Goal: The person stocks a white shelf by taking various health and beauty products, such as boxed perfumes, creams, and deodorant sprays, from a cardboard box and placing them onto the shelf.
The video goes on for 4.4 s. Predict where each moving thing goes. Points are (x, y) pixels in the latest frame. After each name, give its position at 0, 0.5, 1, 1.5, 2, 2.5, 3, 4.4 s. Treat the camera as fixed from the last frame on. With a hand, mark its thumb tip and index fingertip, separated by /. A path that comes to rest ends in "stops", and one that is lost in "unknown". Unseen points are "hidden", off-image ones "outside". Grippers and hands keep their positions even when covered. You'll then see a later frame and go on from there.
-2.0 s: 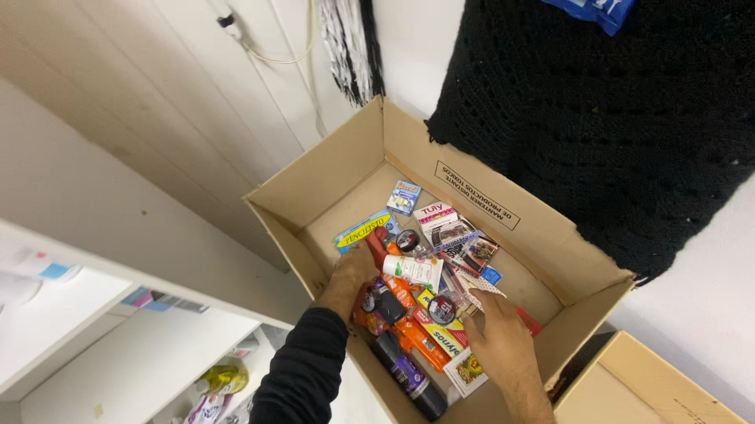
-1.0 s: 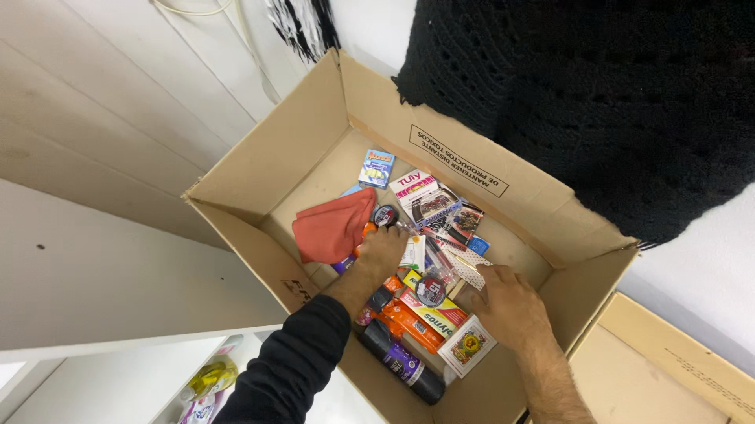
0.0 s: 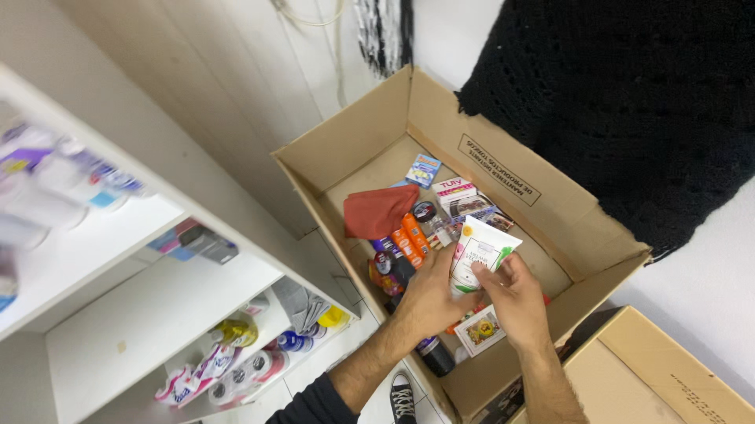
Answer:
white floral cream tube: (481, 253) (343, 326) (231, 349) (195, 312) (196, 274) (190, 257) (185, 252) (184, 253)
left hand: (480, 295)/(461, 248) (360, 356)/(338, 332) (253, 362)/(231, 358) (217, 320)/(194, 316) (216, 288)/(188, 283) (212, 270)/(190, 271) (207, 267)/(183, 269) (245, 323)/(221, 299)
right hand: (472, 266)/(482, 248) (353, 355)/(359, 314) (250, 371)/(256, 331) (220, 341)/(223, 309) (217, 308)/(218, 288) (221, 305)/(217, 288) (217, 306)/(212, 291) (252, 331)/(249, 310)

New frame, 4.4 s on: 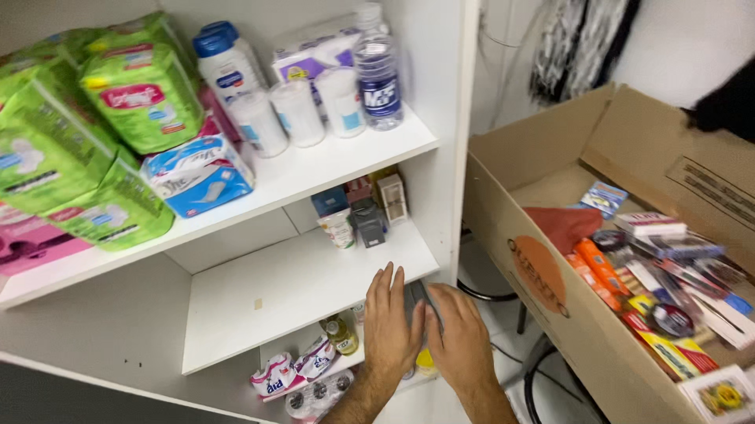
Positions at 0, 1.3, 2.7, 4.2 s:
black roll with purple label: hidden (639, 375) (685, 377) (739, 313)
left hand: (419, 304)/(401, 270) (650, 328)/(653, 308) (651, 366)/(645, 348) (586, 308)/(611, 308)
right hand: (430, 313)/(427, 290) outside (738, 352)/(719, 333) (743, 306)/outside

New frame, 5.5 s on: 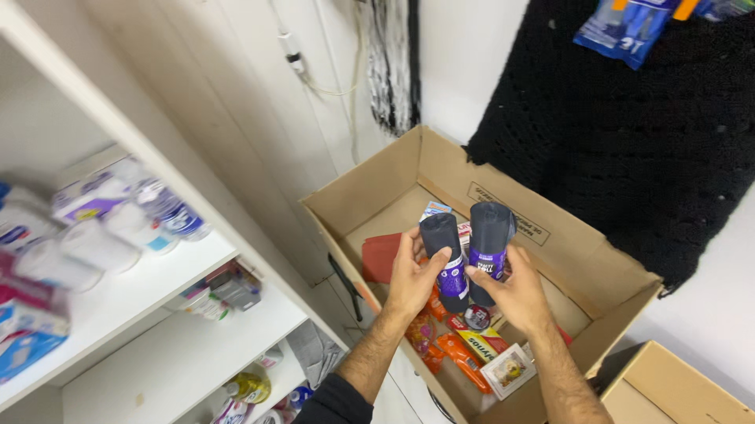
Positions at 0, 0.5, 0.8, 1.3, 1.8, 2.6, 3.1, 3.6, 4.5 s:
black roll with purple label: (488, 253) (400, 278) (329, 330) (184, 417) outside outside (76, 417) (56, 423) hidden
black roll with purple label: (447, 261) (351, 303) (262, 386) outside outside outside (33, 384) hidden hidden
left hand: (450, 250)/(434, 228) (358, 288)/(330, 264) (269, 371)/(235, 345) outside outside (28, 420)/outside (22, 376)/outside (5, 395)/(12, 397) (5, 402)/(1, 401)
right hand: (468, 273)/(487, 250) (380, 301)/(399, 256) (309, 362)/(322, 306) outside/(171, 407) outside outside outside/(59, 420) outside outside

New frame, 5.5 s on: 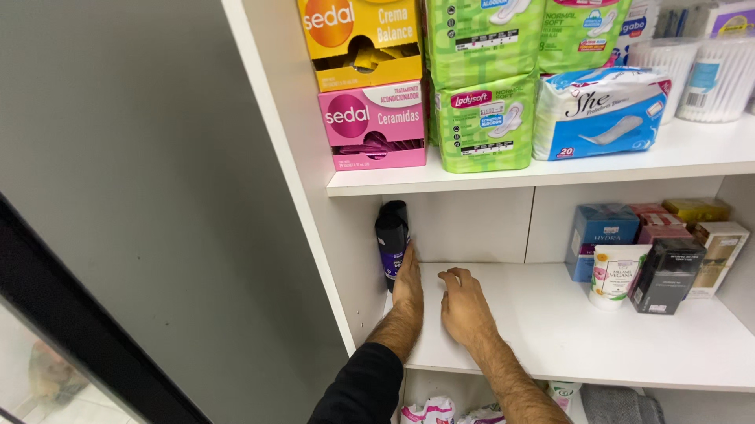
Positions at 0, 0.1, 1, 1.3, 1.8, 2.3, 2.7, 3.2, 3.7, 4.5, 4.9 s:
left hand: (413, 293)/(416, 274) (417, 294)/(418, 276) (493, 347)/(474, 292) (681, 404)/(643, 319) unknown
right hand: (450, 293)/(442, 276) (448, 294)/(440, 276) (501, 320)/(485, 284) (721, 368)/(698, 312) unknown

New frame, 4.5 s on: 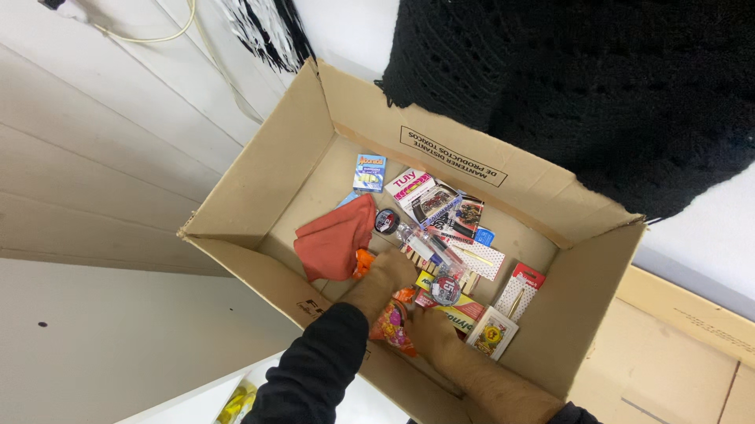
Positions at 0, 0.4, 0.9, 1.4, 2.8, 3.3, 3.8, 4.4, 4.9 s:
orange packets: (372, 266) (378, 284) (374, 283) (397, 274) (349, 401) outside outside outside outside
orange packets: hidden hidden hidden (441, 330) (373, 344) outside outside outside outside
left hand: (396, 286)/(395, 280) (391, 288)/(397, 286) (417, 281)/(409, 270) (408, 306)/(384, 280) outside outside outside outside outside
right hand: (420, 337)/(415, 324) (418, 331)/(411, 325) (425, 332)/(409, 317) (443, 336)/(458, 332) (378, 404)/(354, 341) outside outside outside outside

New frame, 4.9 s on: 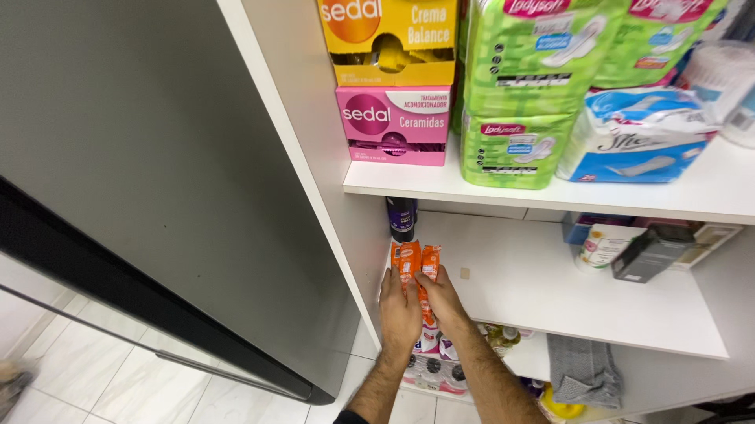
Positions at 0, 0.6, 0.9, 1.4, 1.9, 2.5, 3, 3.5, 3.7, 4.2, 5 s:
orange packets: (407, 269) (400, 262) (398, 266) (398, 262) (396, 257) (394, 253) (394, 253) (394, 253) (394, 253) (394, 253) hidden
orange packets: (429, 273) (425, 256) (411, 252) (408, 259) (405, 254) (408, 258) (408, 258) (408, 258) (408, 258) (408, 258) hidden
left hand: (407, 281)/(395, 266) (415, 294)/(405, 266) (420, 299)/(405, 265) (407, 286)/(396, 265) (410, 293)/(397, 263) (418, 306)/(412, 269) (561, 373)/(544, 318) outside outside outside outside
right hand: (417, 272)/(417, 264) (421, 244)/(415, 246) (404, 252)/(402, 256) (416, 272)/(420, 254) (415, 269)/(417, 249) (423, 283)/(420, 256) (579, 347)/(579, 312) outside outside outside outside

